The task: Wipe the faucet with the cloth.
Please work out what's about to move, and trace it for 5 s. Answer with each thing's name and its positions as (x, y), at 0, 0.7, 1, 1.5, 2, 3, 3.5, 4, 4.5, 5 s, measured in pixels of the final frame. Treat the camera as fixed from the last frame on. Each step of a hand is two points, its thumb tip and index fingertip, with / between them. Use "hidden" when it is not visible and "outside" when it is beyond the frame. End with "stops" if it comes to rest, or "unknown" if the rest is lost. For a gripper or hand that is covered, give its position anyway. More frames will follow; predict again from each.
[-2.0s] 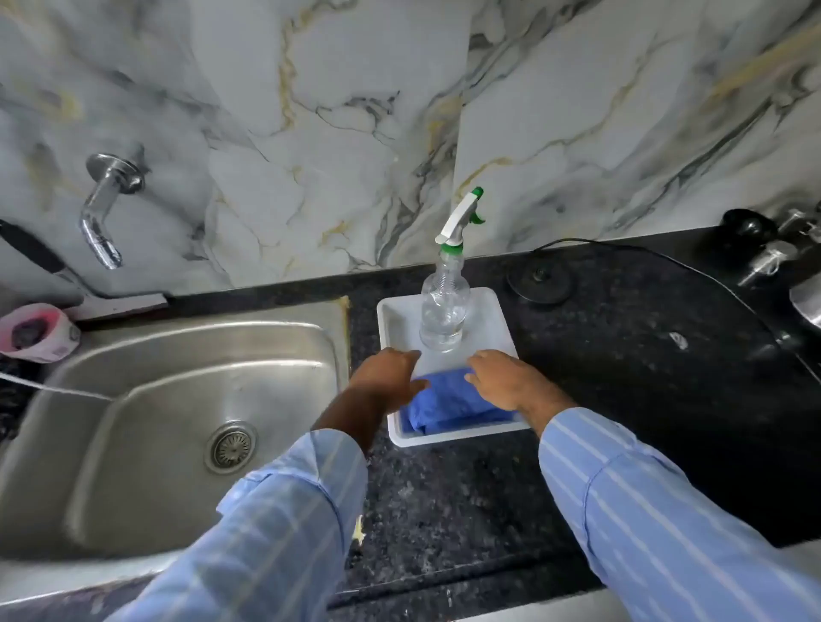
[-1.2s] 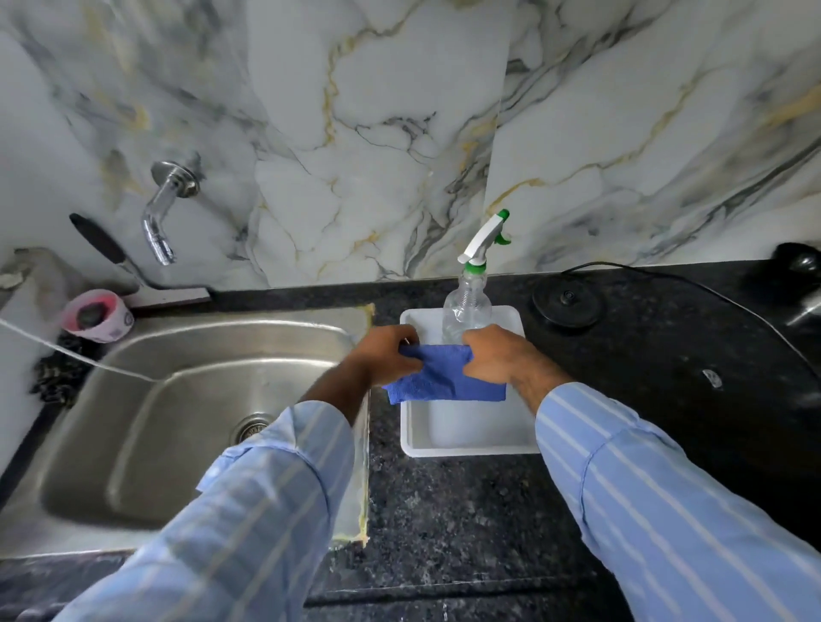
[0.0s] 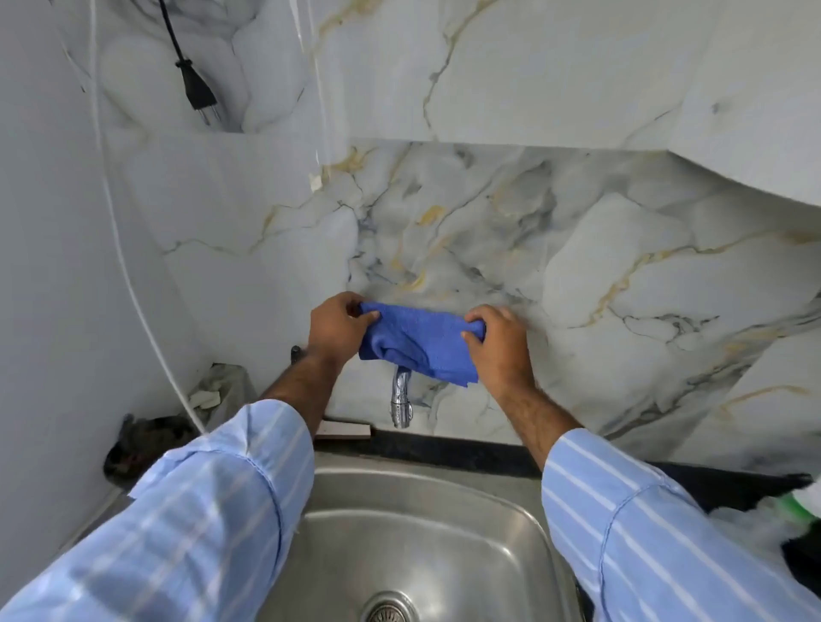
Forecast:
blue cloth: (421, 341) (403, 333) (404, 335) (412, 336) (402, 342) (417, 331) (386, 353) (395, 347) (391, 359) (389, 406)
left hand: (371, 314)/(366, 310) (406, 232)/(404, 178) stops
right hand: (469, 334)/(470, 324) (390, 351)/(380, 349) (393, 356)/(392, 339) (362, 366)/(386, 353) (408, 332)/(407, 348) (390, 354)/(396, 352) (376, 367)/(383, 364) (389, 348)/(402, 354) (386, 363)/(395, 368) (375, 406)/(386, 394)

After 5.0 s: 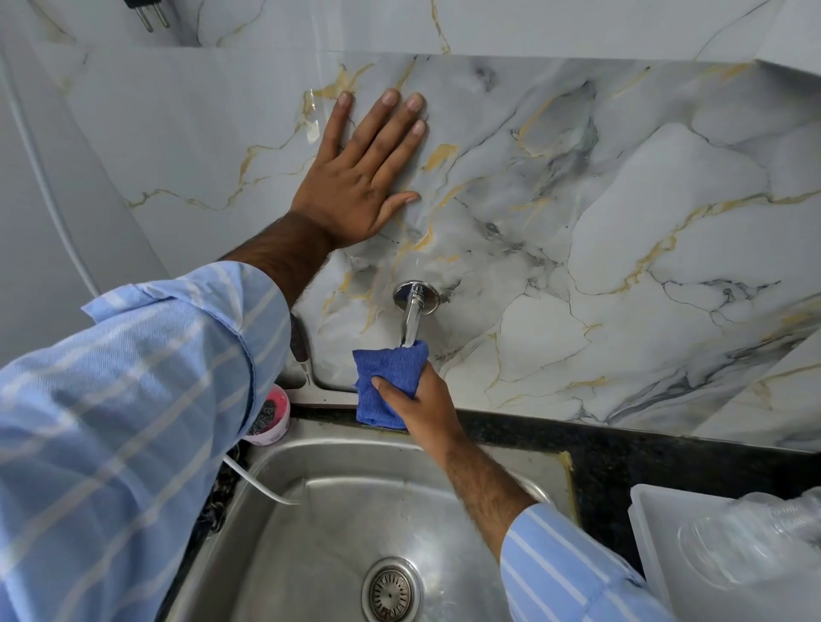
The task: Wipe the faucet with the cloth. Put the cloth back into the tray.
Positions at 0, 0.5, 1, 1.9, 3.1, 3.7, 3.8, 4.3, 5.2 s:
blue cloth: (390, 381) (389, 381) (387, 367) (397, 350) (470, 419) (536, 455) (561, 462) (692, 573) outside
left hand: (408, 180)/(402, 110) (411, 182)/(405, 110) (412, 184)/(406, 111) (413, 183)/(406, 110) (429, 234)/(415, 171) (545, 434)/(540, 429) (558, 450)/(566, 445) (646, 512)/(654, 507) outside/(701, 609)
right hand: (375, 381)/(388, 367) (373, 381)/(400, 374) (371, 347)/(394, 352) (390, 356)/(415, 336) (460, 421)/(454, 408) (558, 442)/(546, 383) (581, 485)/(600, 360) outside/(723, 569) outside

